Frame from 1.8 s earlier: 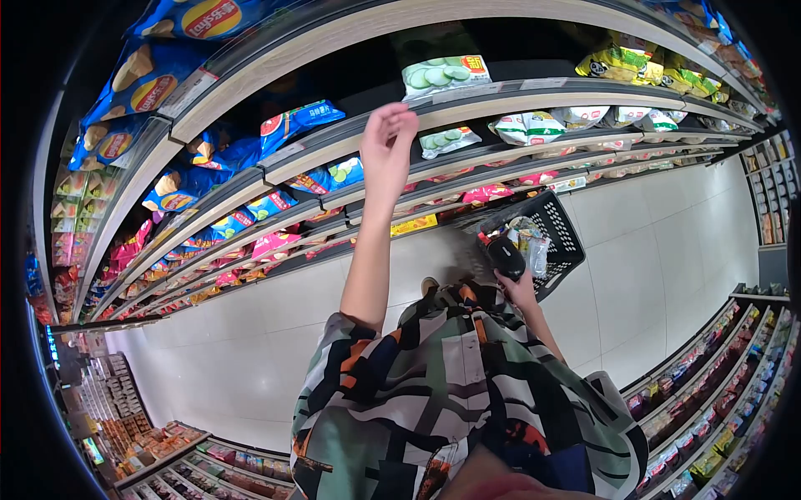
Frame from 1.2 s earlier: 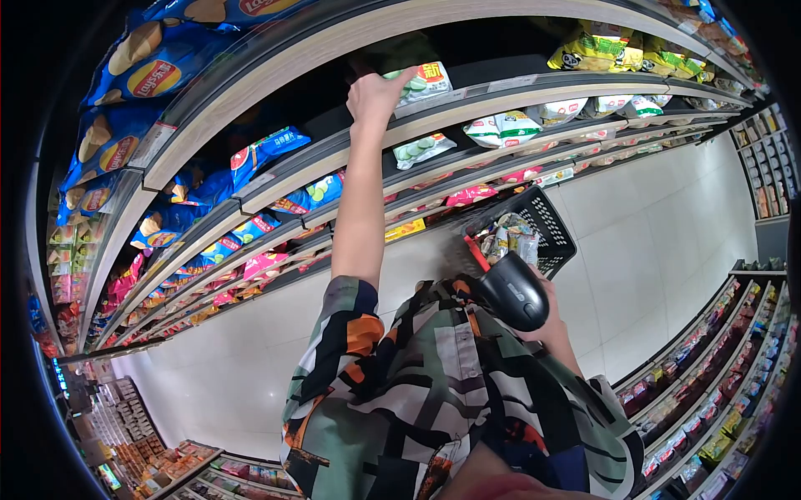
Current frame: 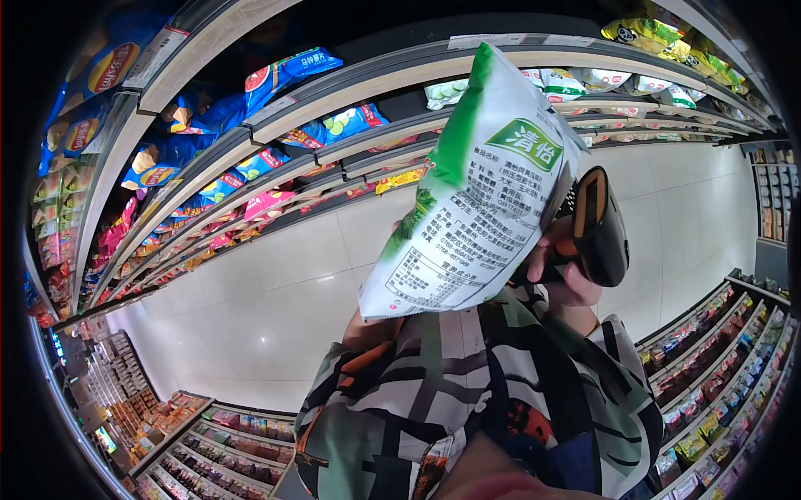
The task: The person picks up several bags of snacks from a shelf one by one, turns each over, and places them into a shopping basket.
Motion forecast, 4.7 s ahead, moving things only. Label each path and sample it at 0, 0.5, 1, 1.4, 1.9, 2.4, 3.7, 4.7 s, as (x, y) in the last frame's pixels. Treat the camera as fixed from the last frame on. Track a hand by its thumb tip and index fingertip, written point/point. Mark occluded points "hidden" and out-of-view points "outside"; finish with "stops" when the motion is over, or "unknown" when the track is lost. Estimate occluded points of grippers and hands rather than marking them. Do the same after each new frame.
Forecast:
white and green cucumber chip bag: (482, 187) (469, 187) (398, 119) (393, 129) (411, 135) (518, 156) (558, 197) (558, 197)
black barcode scanner: (598, 227) (545, 228) (522, 264) (525, 260) (549, 263) (587, 278) (559, 265) (424, 238)
left hand: (406, 204)/(431, 181) (463, 212)/(463, 181) (399, 138)/(384, 125) (365, 142)/(375, 127) (404, 149)/(402, 131) (535, 165)/(530, 153) (491, 160)/(492, 152) (292, 58)/(265, 57)
right hand: (574, 275)/(544, 233) (508, 273)/(522, 215) (510, 310)/(514, 268) (510, 303)/(515, 259) (534, 313)/(551, 257) (573, 301)/(582, 285) (535, 288)/(539, 268) (407, 285)/(409, 240)

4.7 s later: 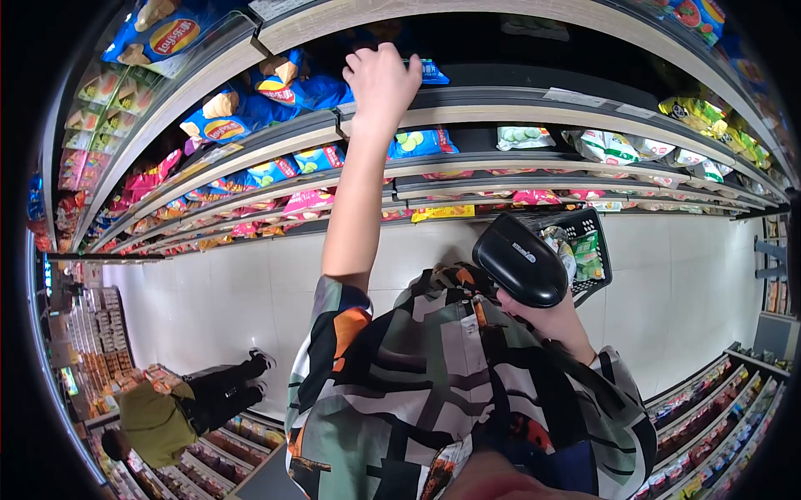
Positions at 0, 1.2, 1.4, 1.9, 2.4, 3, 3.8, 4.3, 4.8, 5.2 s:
dark blue Lay's chip bag: (416, 75) (442, 146) (429, 163) (448, 169) (528, 197) (519, 160) (613, 220) (581, 275) (551, 237) (551, 237)
black barcode scanner: (521, 260) (548, 286) (548, 293) (558, 311) (575, 292) (600, 299) (640, 337) (630, 355) (630, 314) (576, 273)
left hand: (415, 61)/(385, 50) (366, 188)/(407, 156) (358, 195)/(403, 169) (403, 193)/(431, 167) (486, 232)/(518, 186) (502, 179)/(512, 157) (613, 233)/(610, 211) (567, 270)/(583, 258) (578, 249)/(582, 236) (499, 209)/(500, 193)
right hand: (497, 301)/(503, 260) (507, 323)/(529, 272) (509, 333)/(525, 289) (517, 350)/(536, 304) (546, 335)/(587, 279) (572, 335)/(602, 292) (626, 349)/(633, 339) (621, 358)/(626, 355) (610, 327)/(617, 313) (557, 305)/(564, 275)

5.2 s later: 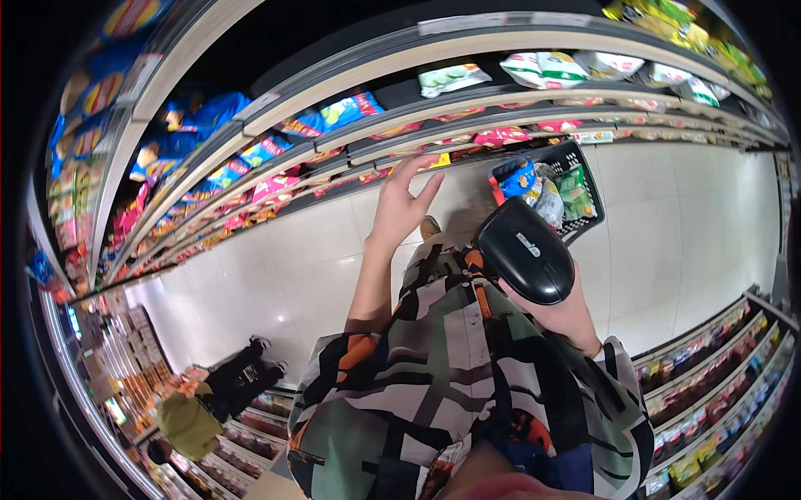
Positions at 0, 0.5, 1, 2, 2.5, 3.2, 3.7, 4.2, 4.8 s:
light blue Lay's chip bag: (349, 110) (349, 110) (378, 104) (409, 150) (412, 148) (405, 117) (405, 117) (455, 109) (550, 175)
black barcode scanner: (526, 251) (482, 252) (452, 274) (473, 268) (512, 273) (559, 284) (560, 279) (584, 294) (629, 332)
left hand: (439, 177)/(438, 159) (346, 177)/(339, 159) (360, 115)/(341, 103) (358, 162)/(377, 152) (334, 164)/(376, 129) (358, 136)/(385, 105) (366, 143)/(401, 117) (450, 120)/(487, 106) (617, 213)/(616, 189)
right hand: (503, 292)/(512, 255) (463, 303)/(471, 245) (430, 324)/(454, 269) (438, 311)/(477, 266) (473, 318)/(500, 265) (521, 333)/(560, 280) (525, 328)/(565, 274) (549, 335)/(585, 292) (609, 349)/(622, 338)

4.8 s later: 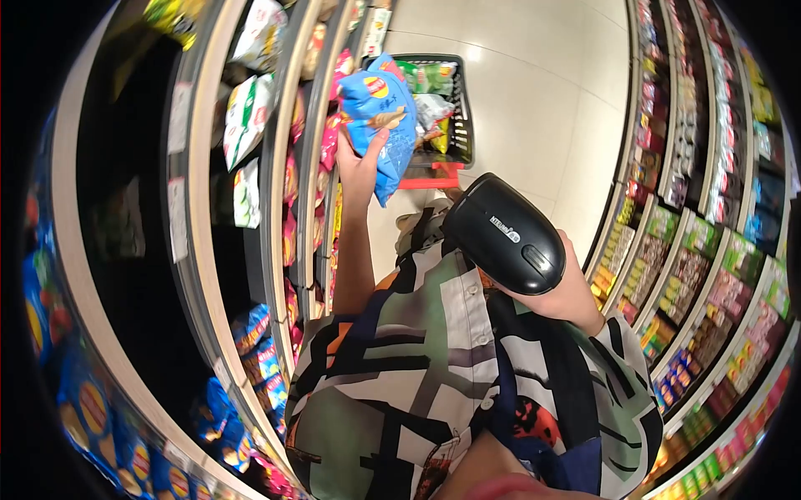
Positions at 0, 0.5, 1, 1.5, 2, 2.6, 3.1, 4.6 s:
light blue Lay's chip bag: (379, 122) (395, 247) stops
purple chip bag: hidden hidden hidden (233, 430) (233, 430) (233, 430) (233, 430) (219, 402)
black barcode scanner: (506, 234) (522, 205) (375, 219) (368, 188) (368, 201) (363, 271) (349, 337) (347, 451)
black shopping basket with red handle: (419, 115) (419, 115) (396, 119) (411, 105) (405, 121) (408, 187) (383, 263) (367, 303)
left hand: (385, 132)/(365, 112) (381, 120)/(359, 107) (298, 328)/(273, 326) (320, 411)/(304, 414) (340, 449)/(330, 451) (325, 473)/(319, 474) (329, 488)/(323, 489) (204, 403)/(193, 395)
right hand: (497, 287)/(503, 254) (508, 249)/(510, 226) (383, 245)/(388, 240) (380, 200)/(384, 195) (380, 211)/(387, 207) (376, 279)/(381, 277) (358, 344)/(361, 339) (354, 452)/(345, 455)

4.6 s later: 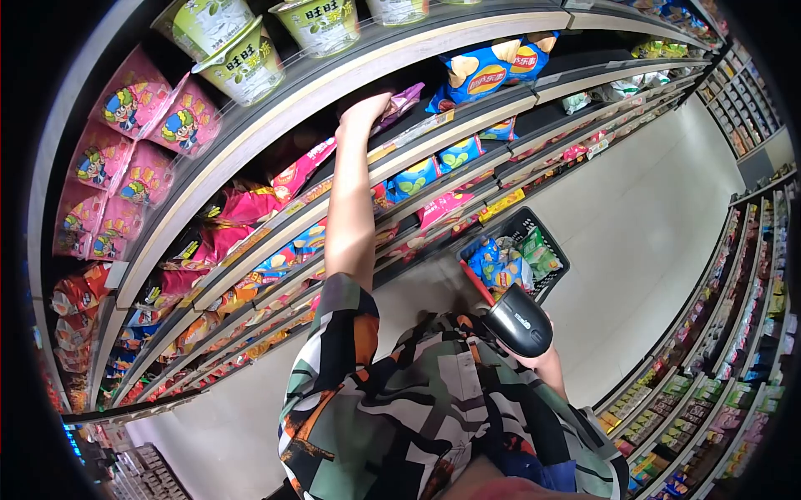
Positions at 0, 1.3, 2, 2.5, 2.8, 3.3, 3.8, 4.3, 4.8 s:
purple chip bag: (396, 106) (426, 225) (384, 211) (429, 202) (486, 200) (523, 255) (520, 282) (498, 282) (498, 282)
black barcode scanner: (518, 321) (530, 289) (514, 304) (544, 305) (570, 318) (564, 337) (567, 334) (540, 293) (449, 285)
left hand: (389, 81)/(379, 68) (414, 259)/(409, 228) (377, 247)/(372, 220) (421, 224)/(422, 205) (482, 217)/(484, 203) (529, 262)/(529, 243) (519, 279)/(530, 266) (476, 238)/(481, 224) (318, 171)/(308, 158)
right hand: (500, 346)/(500, 334) (506, 323)/(511, 298) (498, 340)/(500, 308) (531, 332)/(537, 312) (554, 337)/(562, 326) (546, 349)/(555, 339) (549, 346)/(558, 337) (520, 317)/(523, 302) (453, 323)/(442, 299)

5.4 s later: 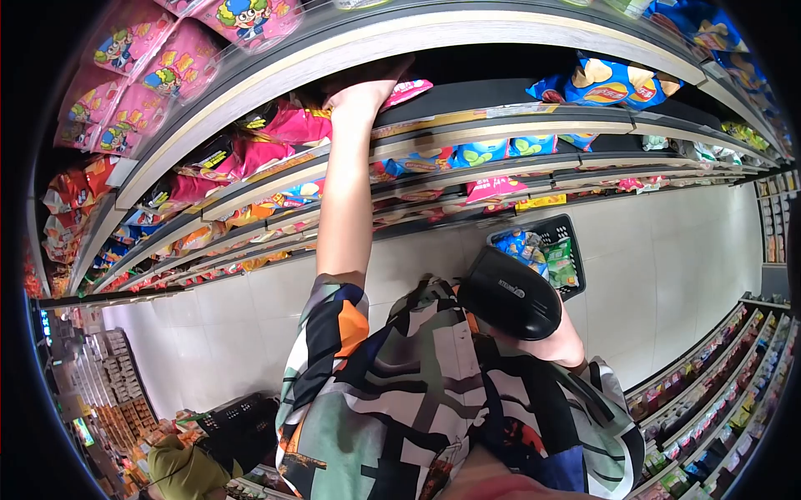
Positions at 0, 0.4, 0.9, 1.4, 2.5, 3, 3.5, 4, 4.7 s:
pink and yellow chip bag: (398, 94) (407, 86) (400, 187) (397, 237) (479, 221) (558, 240) (576, 263) (550, 259) (566, 264)
black barcode scanner: (511, 292) (485, 314) (498, 324) (465, 354) (543, 365) (574, 374) (583, 390) (580, 412) (571, 360)
left hand: (412, 61)/(375, 40) (403, 68)/(391, 62) (355, 232)/(365, 150) (336, 280)/(360, 244) (406, 247)/(455, 220) (497, 241)/(535, 236) (559, 245)/(566, 246) (556, 247)/(554, 252) (531, 246)/(536, 243)
right hand: (493, 336)/(493, 291) (469, 356)/(470, 317) (469, 363)/(481, 320) (433, 387)/(449, 353) (516, 393)/(529, 376) (550, 395)/(565, 380) (563, 401)/(578, 392) (562, 415)/(575, 411) (546, 368)/(554, 358)

